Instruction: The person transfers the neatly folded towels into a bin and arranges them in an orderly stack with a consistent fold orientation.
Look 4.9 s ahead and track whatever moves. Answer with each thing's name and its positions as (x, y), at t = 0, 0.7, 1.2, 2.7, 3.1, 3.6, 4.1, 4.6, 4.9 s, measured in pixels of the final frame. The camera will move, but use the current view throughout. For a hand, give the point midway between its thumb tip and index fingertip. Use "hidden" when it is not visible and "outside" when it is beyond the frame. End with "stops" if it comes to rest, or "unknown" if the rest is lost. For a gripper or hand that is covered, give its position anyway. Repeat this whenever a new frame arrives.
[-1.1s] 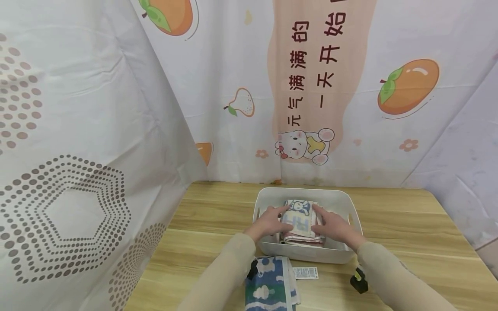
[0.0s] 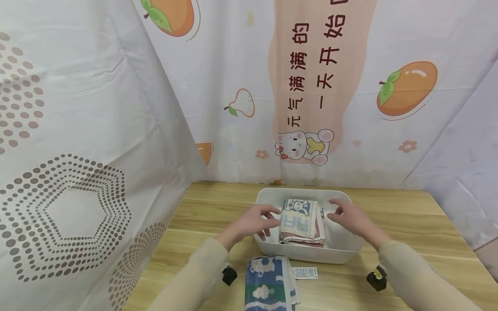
blue and green patterned towel: (270, 288) (270, 288) (270, 288) (270, 287) (270, 286) (265, 284) (261, 280) (257, 271) (262, 262)
left hand: (280, 221) (264, 244) (253, 256) (256, 270) (256, 271) (253, 267) (254, 262) (258, 259) (260, 251)
right hand: (329, 211) (348, 207) (354, 210) (354, 210) (354, 210) (354, 210) (355, 210) (354, 210) (351, 207)

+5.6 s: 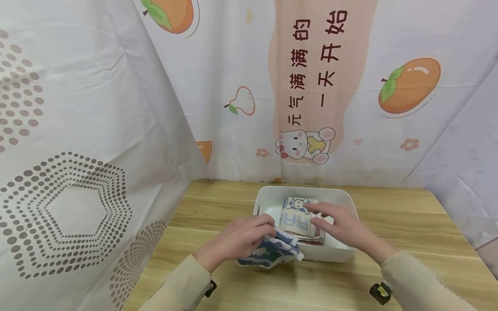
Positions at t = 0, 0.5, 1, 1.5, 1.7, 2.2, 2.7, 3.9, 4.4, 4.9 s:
blue and green patterned towel: (269, 250) (270, 249) (272, 249) (278, 246) (284, 247) (285, 242) (285, 238) (283, 219) (288, 217) (296, 211)
left hand: (269, 238) (271, 236) (274, 236) (275, 234) (273, 230) (275, 236) (276, 234) (270, 212) (277, 209) (283, 203)
right hand: (307, 215) (286, 241) (288, 235) (292, 235) (294, 230) (297, 222) (297, 215) (302, 215) (305, 210) (312, 202)

